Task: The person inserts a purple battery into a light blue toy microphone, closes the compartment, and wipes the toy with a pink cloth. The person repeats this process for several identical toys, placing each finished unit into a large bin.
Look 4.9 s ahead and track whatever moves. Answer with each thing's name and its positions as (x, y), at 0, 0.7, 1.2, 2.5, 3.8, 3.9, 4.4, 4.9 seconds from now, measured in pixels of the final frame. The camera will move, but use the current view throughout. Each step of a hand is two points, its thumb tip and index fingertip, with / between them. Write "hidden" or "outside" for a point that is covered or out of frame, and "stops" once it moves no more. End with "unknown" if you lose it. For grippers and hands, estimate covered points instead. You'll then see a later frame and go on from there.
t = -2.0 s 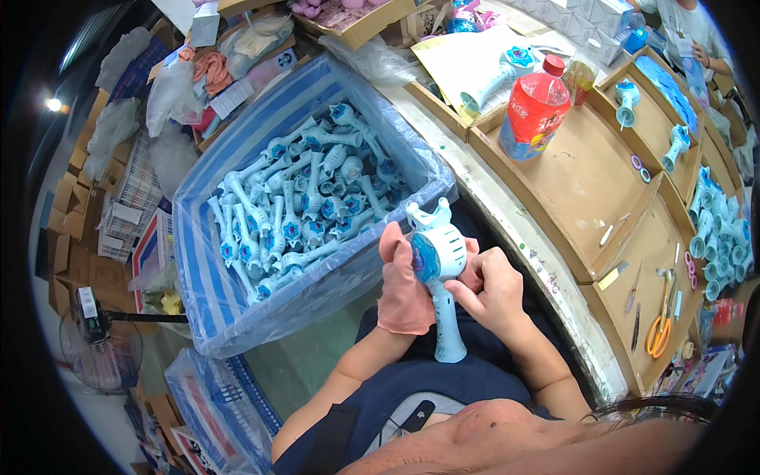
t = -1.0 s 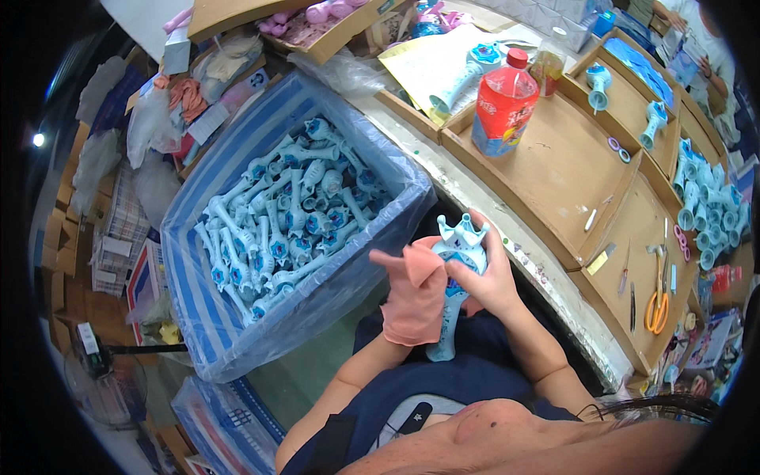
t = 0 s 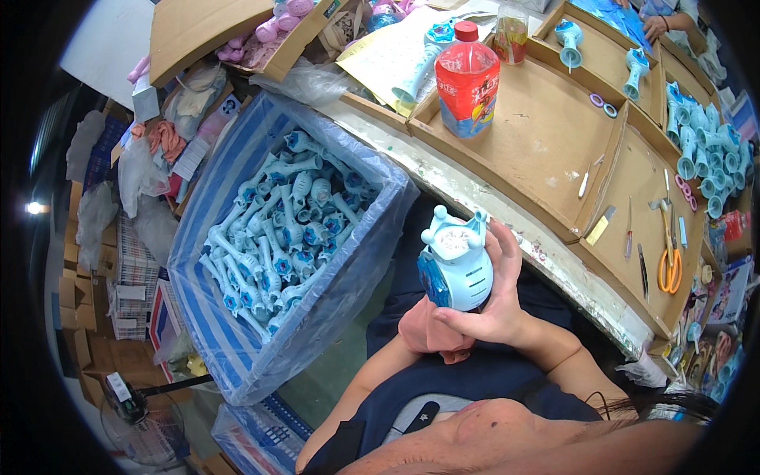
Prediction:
light blue crowned toy wand: (456, 271) (463, 256) (476, 228) (481, 229) (461, 287) (465, 295) (462, 289) (592, 103)
pink cloth: (433, 329) (434, 317) (451, 307) (429, 295) (399, 295) (405, 297) (402, 294) (353, 266)
left hand: (478, 323)/(484, 294) (474, 318)/(484, 291) (496, 300)/(501, 288) (450, 257)/(480, 274) (461, 275)/(450, 237) (455, 282)/(467, 259) (440, 269)/(463, 266) (321, 232)/(373, 224)
right hand: (434, 318)/(489, 217) (436, 291)/(499, 227) (481, 213)/(485, 184) (497, 222)/(455, 219) (460, 311)/(462, 280) (457, 308)/(456, 285) (459, 304)/(459, 274) (609, 187)/(599, 177)

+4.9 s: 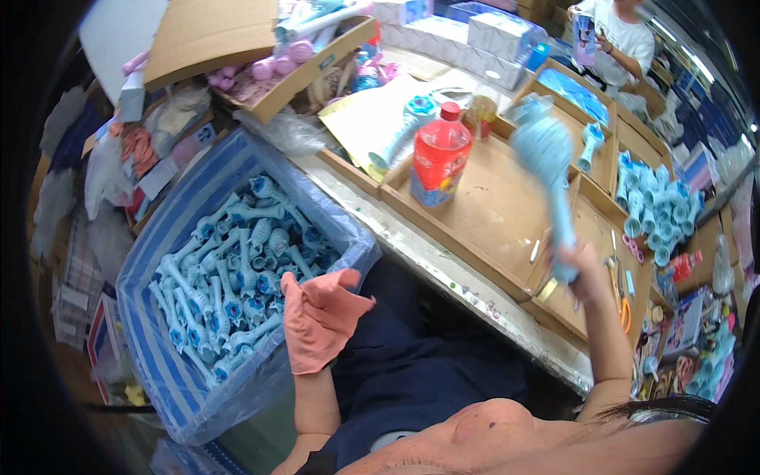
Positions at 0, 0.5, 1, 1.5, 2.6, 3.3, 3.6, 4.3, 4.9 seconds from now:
light blue crowned toy wand: (551, 180) (562, 126) stops
light blue crowned toy wand: hidden hidden (267, 270) (307, 266) (345, 315) (373, 321) (370, 306) (387, 329) (401, 348)
pink cloth: (321, 317) (229, 355) (202, 334) (204, 326) (301, 334) (321, 324) (337, 324) (326, 324) (348, 326)
left hand: (291, 281)/(343, 278) (194, 336)/(220, 312) (189, 301)/(191, 292) (185, 307)/(187, 291) (361, 299)/(343, 280) (374, 317)/(373, 288) (325, 283)/(373, 267) (321, 280)/(355, 267) (364, 295)/(370, 290)
right hand: (560, 250)/(550, 242) (550, 156)/(559, 147) (319, 267)/(310, 264) (343, 314)/(316, 302) (360, 338)/(350, 311) (383, 362)/(387, 348) (371, 353)/(376, 341) (408, 362)/(417, 346) (432, 378)/(439, 362)

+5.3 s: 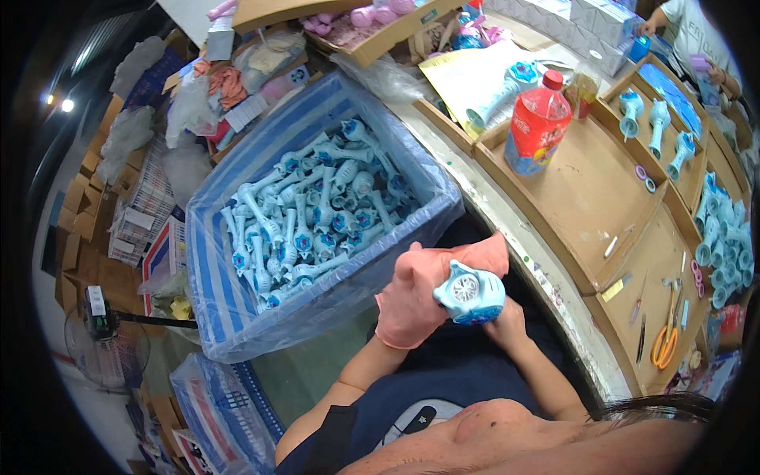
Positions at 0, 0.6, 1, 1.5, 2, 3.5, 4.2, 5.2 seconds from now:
light blue crowned toy wand: (475, 297) (459, 293) (444, 267) (458, 263) (524, 246) (514, 262) (502, 265) (510, 256)
pink cloth: (416, 293) (406, 283) (411, 287) (443, 300) (463, 328) (459, 319) (464, 308) (457, 316)
left hand: (458, 275)/(458, 258) (450, 258)/(460, 264) (399, 244)/(448, 245) (472, 297)/(478, 282) (505, 328)/(502, 314) (498, 352)/(504, 325) (513, 302)/(515, 290) (499, 339)/(510, 310)
right hand: (476, 311)/(485, 300) (479, 315)/(488, 300) (455, 325)/(449, 331) (469, 320)/(463, 300) (547, 231)/(533, 209) (535, 268)/(497, 241) (504, 271)/(510, 229) (543, 251)/(499, 241)

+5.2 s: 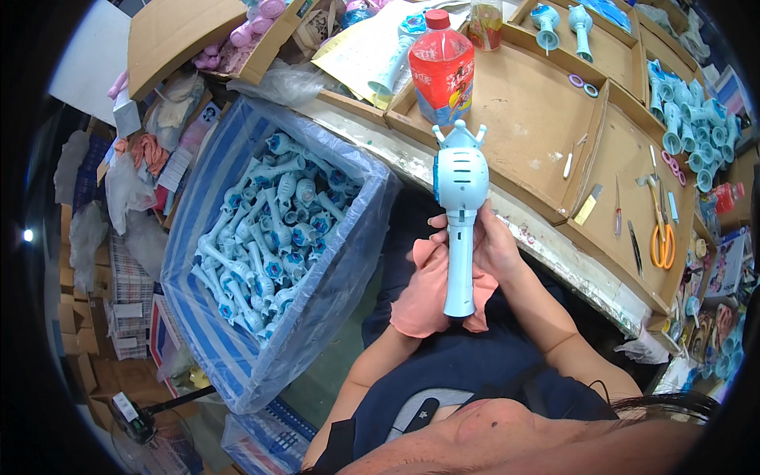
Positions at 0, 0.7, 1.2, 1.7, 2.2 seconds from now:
light blue crowned toy wand: (460, 214) (496, 207) (514, 199) stops
pink cloth: (430, 292) (457, 278) (473, 268) stops
small wooden-handled hammer: (655, 203) (655, 203) (653, 206) (536, 252) (540, 225)
left hand: (482, 299)/(481, 267) (502, 275)/(493, 274) (526, 272)/(511, 276) (518, 291)/(527, 250) (519, 274)/(520, 257)
right hand: (493, 197)/(443, 203) (578, 207)/(578, 202) (656, 215)/(664, 217) (539, 263)/(529, 249) (538, 245)/(530, 238)

